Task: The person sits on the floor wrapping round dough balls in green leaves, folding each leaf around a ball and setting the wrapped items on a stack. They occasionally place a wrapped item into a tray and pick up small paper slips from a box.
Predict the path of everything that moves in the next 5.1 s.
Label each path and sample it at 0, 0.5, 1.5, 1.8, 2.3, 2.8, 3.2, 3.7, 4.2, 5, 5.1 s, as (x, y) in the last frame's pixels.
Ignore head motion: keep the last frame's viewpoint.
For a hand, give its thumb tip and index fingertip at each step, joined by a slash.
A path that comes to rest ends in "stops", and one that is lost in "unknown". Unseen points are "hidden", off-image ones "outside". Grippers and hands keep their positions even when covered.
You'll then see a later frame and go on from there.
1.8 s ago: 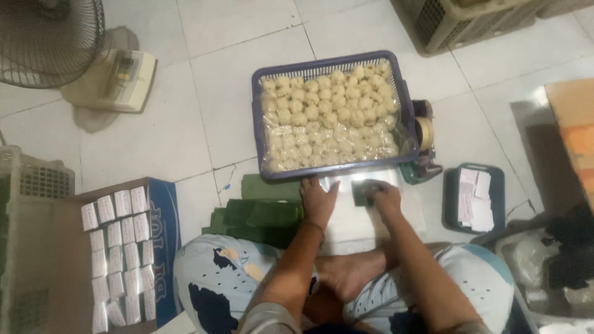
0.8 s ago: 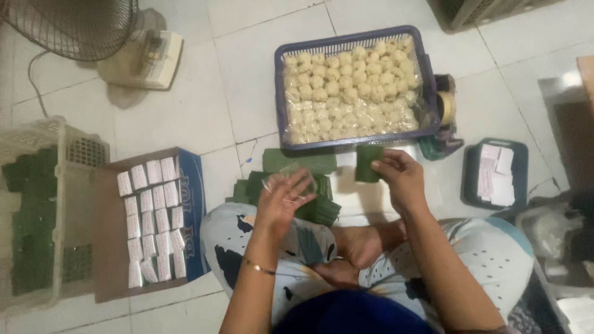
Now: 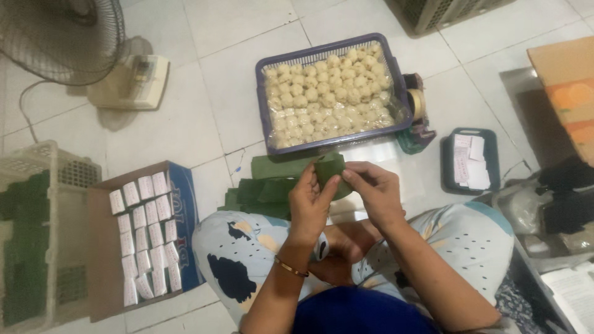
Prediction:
folded green leaf packet: (332, 175) (296, 189) (306, 195) (303, 192) (303, 191) (298, 197) (306, 185) (327, 195) (328, 184) (335, 178) (334, 180)
clear plastic wrapper: (327, 178) (297, 189) (308, 198) (306, 194) (303, 191) (299, 197) (306, 185) (327, 195) (328, 184) (335, 179) (334, 180)
printed paper slip: hidden hidden hidden (413, 169) (319, 190) (301, 196) (306, 181) hidden hidden (330, 176) (330, 175)
left hand: (336, 180)/(327, 157) (302, 184)/(296, 169) (310, 190)/(302, 173) (309, 188)/(295, 170) (311, 195)/(295, 170) (306, 185)/(291, 173) (309, 189)/(301, 168) (315, 186)/(316, 186) (312, 178)/(312, 177) (339, 195)/(341, 191) (338, 195)/(339, 190)
right hand: (348, 174)/(344, 167) (450, 141)/(450, 142) (477, 156)/(480, 155) (410, 167)/(406, 164) (323, 184)/(323, 174) (319, 190)/(318, 167) (322, 202)/(312, 177) (430, 123)/(435, 119) (427, 145)/(426, 137) (371, 171)/(364, 173) (352, 182)/(349, 186)

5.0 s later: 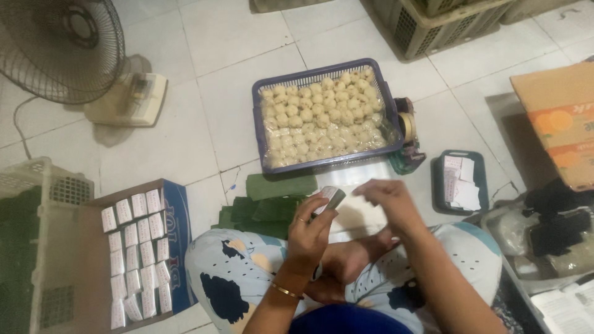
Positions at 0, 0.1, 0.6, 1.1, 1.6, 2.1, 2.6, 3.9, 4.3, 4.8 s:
folded green leaf packet: (329, 200) (328, 201) (323, 215) (199, 211) (150, 235) hidden hidden hidden hidden hidden
clear plastic wrapper: (329, 200) (328, 201) (323, 215) (199, 211) hidden hidden hidden hidden hidden hidden
printed paper slip: (324, 198) (324, 197) (253, 204) (198, 208) (150, 234) hidden hidden hidden hidden hidden
translucent plastic sheet: hidden hidden hidden hidden hidden (350, 209) (350, 209) (249, 152) (323, 96) (334, 110)
left hand: (333, 217)/(334, 213) (332, 217)/(333, 212) (323, 222)/(320, 213) (208, 202)/(203, 201) (169, 220)/(151, 230) (289, 198)/(291, 197) (347, 227)/(351, 218) (224, 145)/(220, 139) (314, 117)/(316, 108) (326, 124)/(329, 116)
right hand: (364, 192)/(357, 194) (345, 203)/(342, 207) (335, 216)/(325, 201) (295, 206)/(293, 171) (329, 207)/(332, 189) (374, 193)/(375, 186) (370, 193)/(372, 186) (344, 209)/(344, 210) stops

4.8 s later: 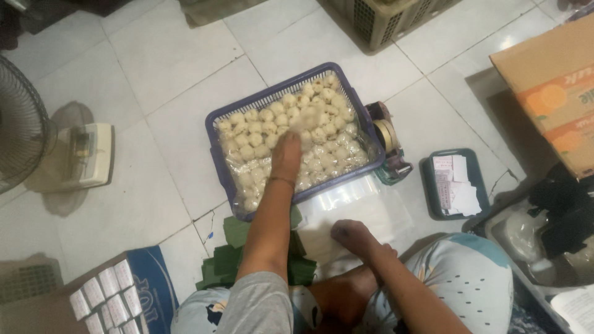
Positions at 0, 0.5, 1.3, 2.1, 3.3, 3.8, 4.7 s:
translucent plastic sheet: (303, 125) (289, 186) (295, 264) (305, 253) (282, 255) (267, 255) (241, 267)
round dough ball: (297, 133) (296, 196) hidden (305, 258) (277, 259) (262, 259) (235, 269)
dark floral cloth: (526, 320) (526, 320) (526, 320) (526, 320) (526, 320) (570, 331) outside
left hand: (298, 144)/(299, 134) (293, 190)/(291, 184) (279, 256)/(291, 228) (316, 263)/(301, 228) (267, 251)/(267, 235) (251, 251)/(253, 237) (223, 264)/(226, 247)
right hand: (332, 232)/(332, 230) (329, 224)/(329, 217) (307, 298)/(295, 283) (311, 275)/(314, 245) (534, 324)/(530, 327) outside outside

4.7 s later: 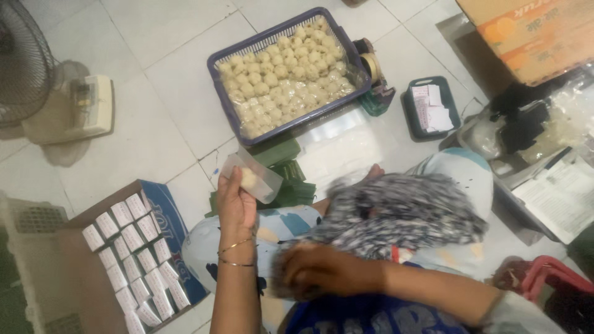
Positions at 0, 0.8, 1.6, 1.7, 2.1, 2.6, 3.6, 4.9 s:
translucent plastic sheet: (251, 176) (300, 186) (313, 174) (315, 175) (304, 182) (313, 169) (342, 151) (320, 165)
round dough ball: (247, 177) (294, 185) (307, 174) (308, 174) (299, 184) (312, 175) (345, 150) (320, 166)
dark floral cloth: (394, 218) (343, 223) (340, 218) (340, 218) (342, 228) (339, 220) stops
green leaf wrapper: hidden hidden (264, 177) (264, 177) (264, 177) (264, 177) (271, 183) (300, 154)
left hand: (236, 170)/(237, 160) (287, 174)/(288, 164) (315, 174)/(298, 152) (315, 175)/(300, 152) (297, 180)/(287, 160) (318, 180)/(304, 157) (257, 174)/(229, 176) (250, 166)/(268, 140)
right hand: (306, 281)/(298, 279) (373, 189)/(377, 186) (327, 169)/(327, 160) (324, 166)/(322, 162) (341, 188)/(341, 188) (322, 188)/(319, 168) (345, 155)/(341, 146) (327, 169)/(319, 153)

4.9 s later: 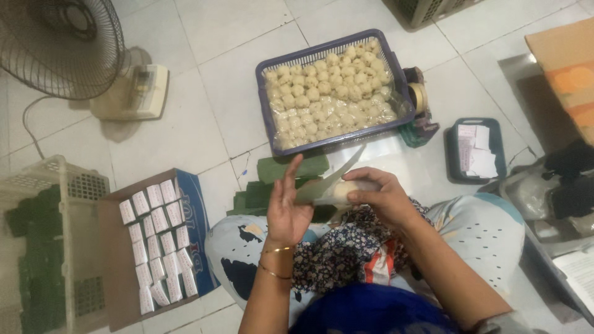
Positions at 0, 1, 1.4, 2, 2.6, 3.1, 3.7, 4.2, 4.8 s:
green leaf wrapper: (327, 179) (347, 182) (333, 169) (339, 178) (365, 158) (363, 158) (339, 167) (342, 168) (322, 186)
clear plastic wrapper: hidden hidden (363, 144) (363, 144) (363, 144) (346, 147) (317, 157) (343, 158) (336, 171)
left hand: (276, 182)/(299, 159) (340, 190)/(332, 167) (330, 187)/(329, 165) (332, 178)/(328, 173) (345, 157)/(328, 146) (338, 154)/(334, 157) (316, 161)/(318, 169) (342, 167)/(337, 154) (326, 179)/(323, 170)
right hand: (351, 198)/(346, 179) (351, 200)/(338, 184) (336, 190)/(340, 164) (341, 185)/(347, 173) (363, 156)/(369, 148) (359, 156)/(363, 146) (349, 166)/(352, 156) (354, 165)/(352, 163) (459, 141)/(461, 141)

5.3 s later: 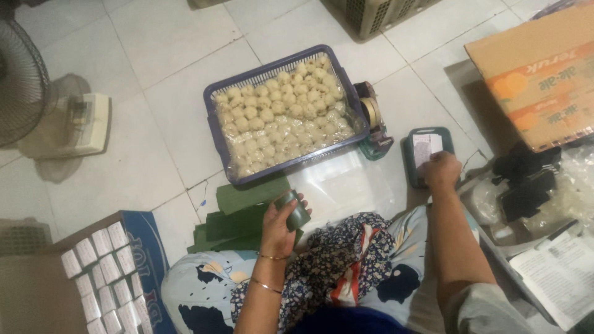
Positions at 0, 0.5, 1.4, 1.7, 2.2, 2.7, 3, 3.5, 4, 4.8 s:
green leaf wrapper: (292, 210) (291, 210) (283, 211) (284, 201) (306, 206) (308, 199) (309, 195) (311, 192) (313, 210) (98, 281)
clear plastic wrapper: (292, 210) (286, 214) (259, 229) (254, 223) (299, 210) (303, 203) (302, 202) (298, 208) (274, 243) (63, 297)
printed paper slip: hidden (427, 154) (284, 209) (285, 199) hidden hidden hidden (304, 191) (211, 232) (95, 283)
left hand: (294, 202)/(292, 191) (296, 204)/(288, 189) (288, 202)/(273, 189) (286, 209)/(274, 186) (294, 198)/(295, 195) (296, 198)/(295, 194) (306, 202)/(300, 197) (312, 210)/(316, 204) (316, 224)/(316, 216) (104, 277)/(92, 283)
right hand: (424, 162)/(432, 154) (437, 150)/(437, 145) (298, 203)/(295, 189) (293, 224)/(289, 193) (369, 139)/(375, 131) (390, 140)/(386, 141) (391, 142)/(392, 142) (319, 195)/(321, 175) (326, 209)/(314, 194) (312, 202)/(311, 179)

